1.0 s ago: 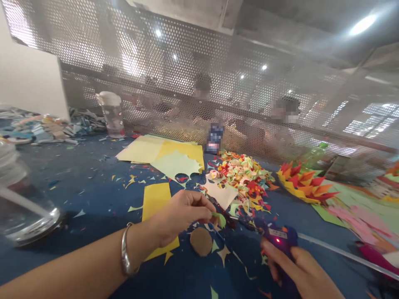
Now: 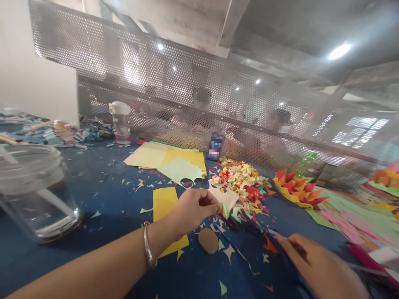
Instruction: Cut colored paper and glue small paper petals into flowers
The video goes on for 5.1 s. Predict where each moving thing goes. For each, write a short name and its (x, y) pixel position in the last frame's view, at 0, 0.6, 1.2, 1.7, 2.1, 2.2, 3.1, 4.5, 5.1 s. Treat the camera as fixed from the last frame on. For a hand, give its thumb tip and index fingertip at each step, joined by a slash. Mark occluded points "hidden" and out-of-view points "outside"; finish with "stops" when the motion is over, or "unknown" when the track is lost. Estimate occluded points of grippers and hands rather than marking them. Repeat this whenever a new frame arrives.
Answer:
blue hot glue gun: (278, 245) (277, 244) (275, 243) hidden hidden hidden hidden (285, 247) (295, 240)
small light green paper flower: (224, 210) (222, 207) (212, 214) stops
yellow rectangular paper piece: (166, 208) (166, 208) (166, 208) (166, 208) (169, 221) (169, 222) (221, 200) (197, 224) (196, 216)
left hand: (223, 210)/(217, 211) (219, 209)/(218, 211) (200, 183)/(196, 190) (187, 193)/(189, 192) (175, 203)/(167, 193) (174, 203)/(166, 194) (207, 182)/(203, 174) (211, 192)/(205, 196) (206, 181)/(201, 188)
right hand: (276, 238)/(289, 259) (227, 217)/(230, 227) (223, 221)/(224, 229) (238, 218)/(236, 222) (245, 212)/(243, 216) (245, 212)/(243, 217) (244, 214)/(238, 206) (286, 259)/(291, 257) unknown

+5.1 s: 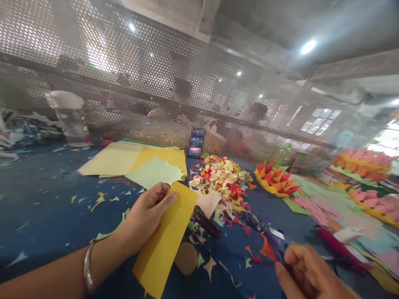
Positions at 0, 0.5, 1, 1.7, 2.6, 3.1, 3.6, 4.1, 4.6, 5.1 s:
blue hot glue gun: (276, 241) (284, 234) (294, 226) (266, 225) stops
yellow rectangular paper piece: (166, 238) (167, 239) (163, 245) (155, 240) (165, 235) stops
small dark scissors: (207, 223) (207, 223) (207, 223) (206, 222) (213, 197) (209, 200) (205, 208) stops
left hand: (180, 192)/(175, 199) (181, 193)/(175, 199) (181, 196)/(176, 201) (176, 200)/(172, 207) (183, 215)/(184, 211) (187, 203)/(187, 212) stops

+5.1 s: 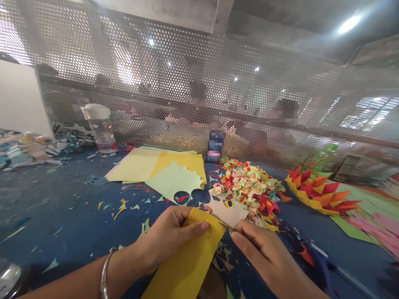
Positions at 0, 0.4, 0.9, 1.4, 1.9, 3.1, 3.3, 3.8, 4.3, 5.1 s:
yellow rectangular paper piece: (188, 262) (189, 263) (193, 264) (193, 265) (194, 265) (196, 271) (196, 271) (197, 273) stops
left hand: (211, 225)/(212, 234) (212, 228)/(213, 235) (212, 227)/(213, 239) (214, 230)/(213, 242) (215, 232)/(215, 241) (216, 233)/(218, 245) (216, 232)/(218, 246) (218, 234)/(219, 247) (219, 237)/(220, 251) (218, 237)/(221, 251)

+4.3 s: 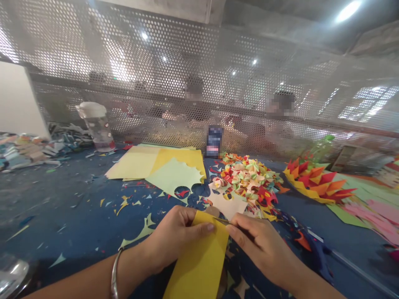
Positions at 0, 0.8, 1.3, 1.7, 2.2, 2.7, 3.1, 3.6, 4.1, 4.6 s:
yellow rectangular paper piece: (199, 262) (198, 263) (200, 263) (199, 264) (199, 267) (202, 265) (204, 264) (205, 266) (205, 269) (205, 272)
left hand: (219, 226)/(221, 239) (218, 227)/(221, 239) (219, 228)/(221, 240) (218, 230)/(221, 242) (220, 234)/(222, 244) (221, 235)/(223, 246) (219, 226)/(222, 241) stops

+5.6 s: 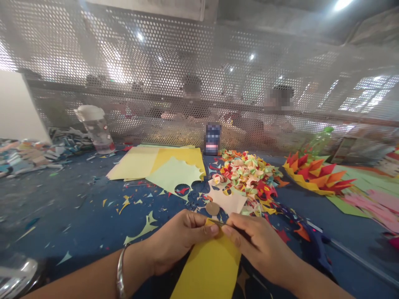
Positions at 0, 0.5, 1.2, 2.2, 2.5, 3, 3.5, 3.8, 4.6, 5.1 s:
small light green paper flower: hidden (217, 228) (217, 228) (217, 228) (217, 228) (216, 214) (214, 215) (216, 216) hidden hidden
yellow rectangular paper piece: (209, 266) (182, 270) (154, 274) stops
small dark scissors: (223, 224) (225, 219) (229, 248) (230, 265) (235, 252) (242, 238) (242, 237) (252, 254) stops
thin yellow paper sliver: hidden hidden hidden (207, 229) hidden hidden hidden (213, 224) (222, 246) (238, 233)
left hand: (222, 228)/(226, 243) (215, 230)/(213, 243) (206, 215)/(202, 219) (202, 218)/(204, 219) (200, 231)/(214, 232) (204, 231)/(213, 231) (207, 226)/(212, 229) (211, 221)/(212, 222) (223, 238)/(234, 236) (233, 241)/(231, 240)
right hand: (226, 228)/(238, 244) (228, 222)/(240, 239) (222, 256)/(234, 258) (226, 277)/(231, 267) (231, 262)/(241, 259) (239, 242)/(255, 249) (237, 234)/(244, 234) (232, 239)/(234, 239) (238, 227)/(238, 233) (237, 230)/(237, 236)

